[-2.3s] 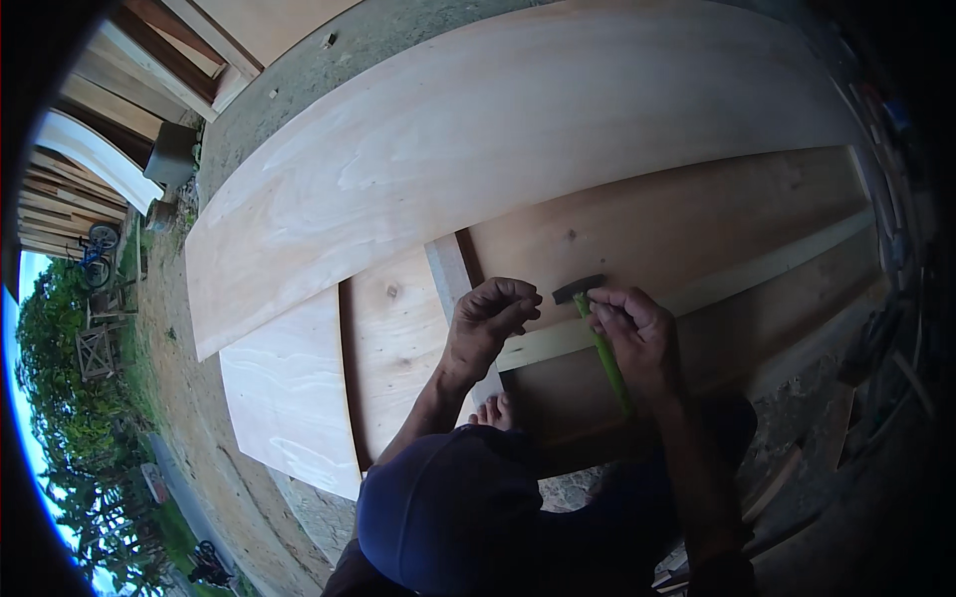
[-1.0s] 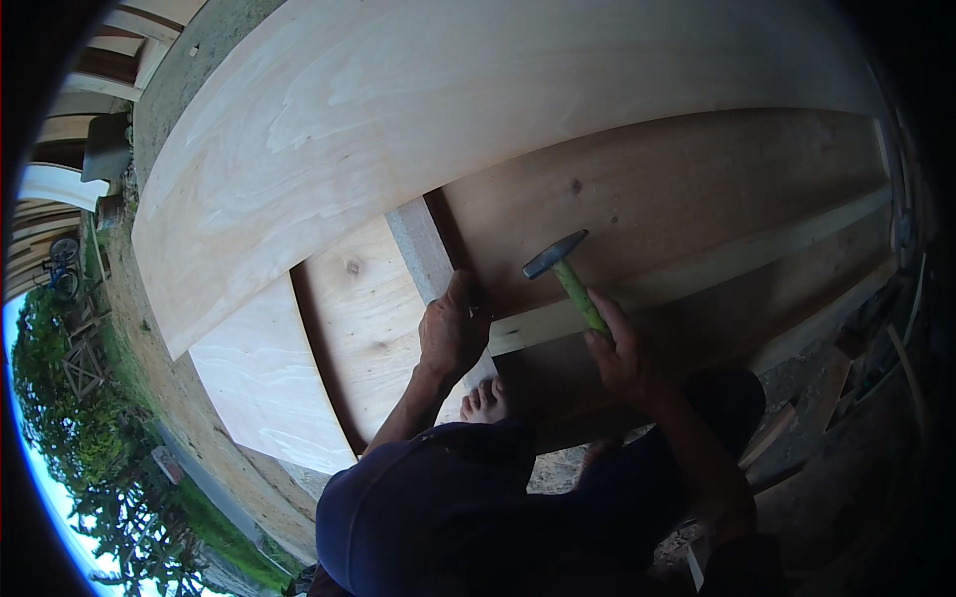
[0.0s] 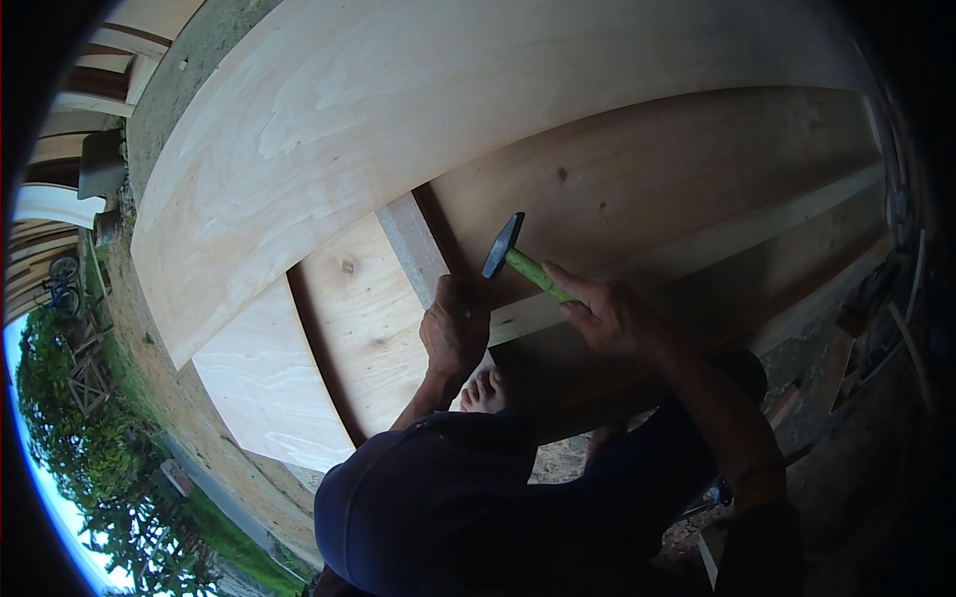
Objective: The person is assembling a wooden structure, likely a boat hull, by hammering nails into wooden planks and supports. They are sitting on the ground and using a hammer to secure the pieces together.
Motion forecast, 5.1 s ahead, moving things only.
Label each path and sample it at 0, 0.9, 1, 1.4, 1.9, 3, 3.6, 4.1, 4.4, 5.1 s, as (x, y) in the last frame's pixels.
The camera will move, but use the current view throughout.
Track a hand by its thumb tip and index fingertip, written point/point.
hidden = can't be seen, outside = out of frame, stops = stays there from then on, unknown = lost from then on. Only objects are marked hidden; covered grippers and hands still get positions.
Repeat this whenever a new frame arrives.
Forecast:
hammer with green handle: (544, 279) (553, 282) (576, 235) (554, 267) (543, 275) (548, 264) (546, 292) (557, 271) (548, 294) (571, 276)
left hand: (482, 296)/(467, 288) (478, 298)/(469, 287) (477, 297)/(469, 287) (481, 289)/(473, 275) (476, 290)/(466, 287) (496, 313)/(476, 280) (503, 331)/(483, 295) (499, 337)/(482, 288) stops
right hand: (567, 306)/(552, 259) (580, 300)/(567, 253) (583, 284)/(576, 233) (575, 301)/(566, 252) (565, 308)/(551, 262) (569, 297)/(553, 246) (574, 308)/(561, 262) (575, 306)/(566, 254) (567, 323)/(559, 275) (582, 312)/(575, 266)

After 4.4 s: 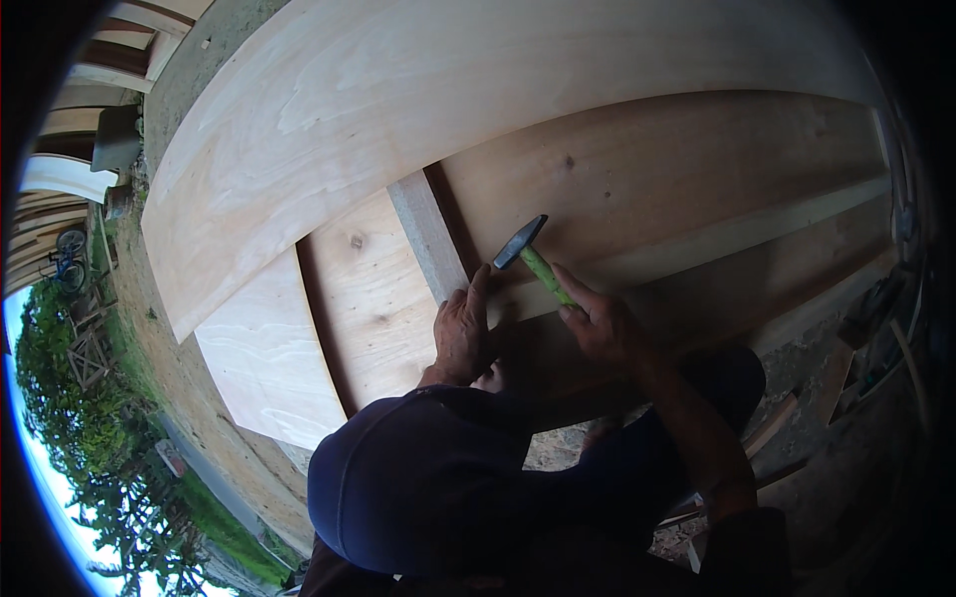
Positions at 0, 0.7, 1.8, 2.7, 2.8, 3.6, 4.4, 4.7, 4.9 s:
hammer with green handle: (550, 279) (573, 263) (576, 293) (546, 286) (547, 287) (609, 255) (619, 243) (582, 285) (594, 280)
left hand: (505, 316)/(485, 269) (505, 320)/(491, 273) (501, 322)/(423, 278) (509, 317)/(429, 276) (509, 317)/(429, 276) (508, 317)/(428, 276) (572, 313)/(575, 260) (574, 304)/(579, 256) (577, 309)/(581, 256)
right hand: (567, 308)/(561, 261) (582, 299)/(577, 254) (579, 331)/(584, 290) (570, 315)/(569, 271) (571, 314)/(570, 269) (599, 294)/(618, 251) (609, 295)/(623, 243) (580, 340)/(588, 289) (592, 334)/(604, 286)

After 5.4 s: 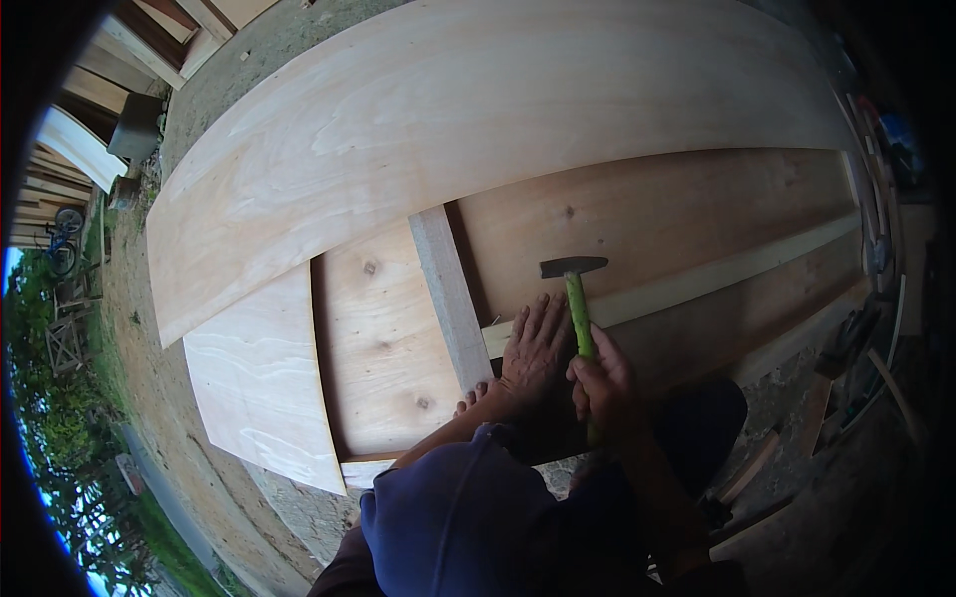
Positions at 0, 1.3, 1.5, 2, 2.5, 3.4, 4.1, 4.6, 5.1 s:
hammer with green handle: (580, 316) (576, 371) (571, 368) (558, 331) (548, 329) (564, 316) (562, 312) (546, 329) (628, 285)
left hand: (564, 352)/(568, 306) (493, 343)/(494, 320) (487, 341)/(479, 298) (489, 348)/(464, 299) (495, 352)/(489, 320) (493, 354)/(489, 325) (492, 351)/(490, 326) (486, 348)/(453, 304) (482, 349)/(441, 305)
right hand: (578, 362)/(583, 321) (619, 382)/(597, 364) (602, 392)/(587, 362) (567, 357)/(568, 323) (558, 358)/(561, 319) (569, 351)/(575, 311) (567, 347)/(569, 313) (556, 358)/(560, 324) (591, 333)/(604, 297)

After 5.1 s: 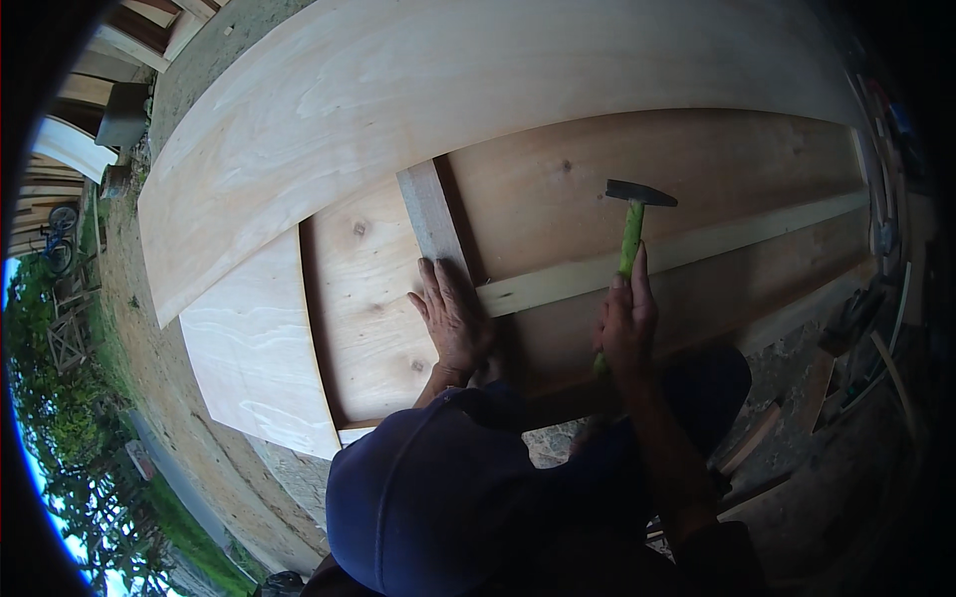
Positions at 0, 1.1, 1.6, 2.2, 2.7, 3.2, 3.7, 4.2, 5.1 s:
hammer with green handle: (630, 243) (558, 263) (520, 303) (543, 277) (695, 314) (576, 392) (570, 319) (562, 322) (593, 319)
left hand: (478, 309)/(435, 263) (479, 309)/(439, 262) (479, 308)/(441, 263) (484, 307)/(440, 258) (475, 309)/(441, 252) (487, 301)/(433, 245) (494, 306)/(439, 248) (477, 301)/(432, 243) (443, 297)/(401, 231)
right hand: (591, 292)/(605, 255) (541, 317)/(550, 271) (531, 335)/(535, 290) (552, 316)/(555, 274) (702, 351)/(707, 324) (609, 380)/(606, 370) (594, 330)/(604, 311) (582, 335)/(594, 314) (739, 401)/(742, 398)

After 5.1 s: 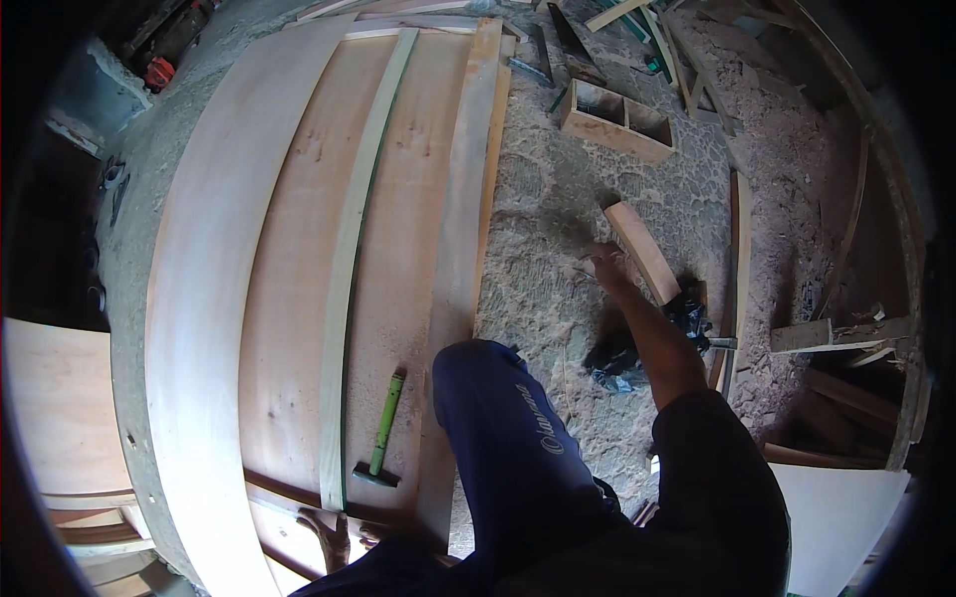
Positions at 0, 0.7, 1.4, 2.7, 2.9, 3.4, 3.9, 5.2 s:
hammer with green handle: (385, 428) (385, 428) (385, 428) (388, 502) (386, 509) (375, 516) (372, 504) (373, 507)
thin metal nail: hidden (337, 338) (334, 441) hidden hidden (347, 487) stops
left hand: (346, 515)/(301, 510) (290, 470)/(285, 465) (307, 451)/(308, 437) (348, 479)/(350, 476) (346, 481)/(344, 476) (342, 487)/(341, 482) (340, 486)/(342, 479) (340, 494)/(342, 477)
right hand: (593, 256)/(593, 249) (358, 335)/(345, 330) (359, 458)/(349, 442) (380, 522)/(379, 527) (381, 532)/(383, 534) (371, 536)/(385, 513) (368, 530)/(377, 506) (376, 530)/(381, 502)

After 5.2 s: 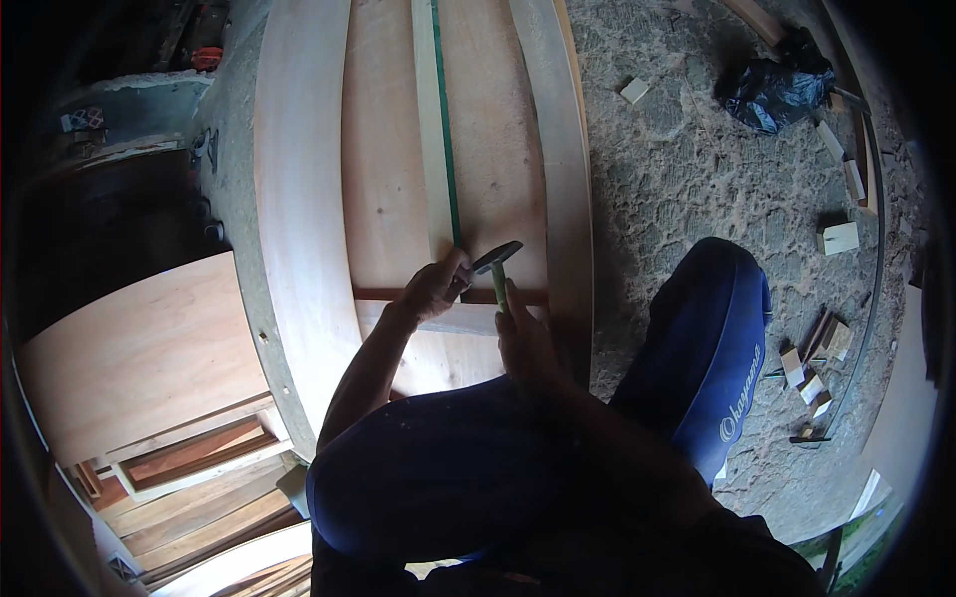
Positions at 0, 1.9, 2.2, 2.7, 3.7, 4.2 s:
hammer with green handle: (502, 294) (511, 272) (534, 227) (500, 281) (520, 250) (504, 267)
left hand: (465, 291)/(465, 266) (472, 286)/(431, 254) (462, 304)/(432, 271) (461, 304)/(436, 272) unknown
right hand: (503, 321)/(511, 285) (514, 296)/(521, 263) (525, 269)/(534, 234) (513, 295)/(518, 267) (528, 286)/(536, 243) (528, 291)/(546, 246)

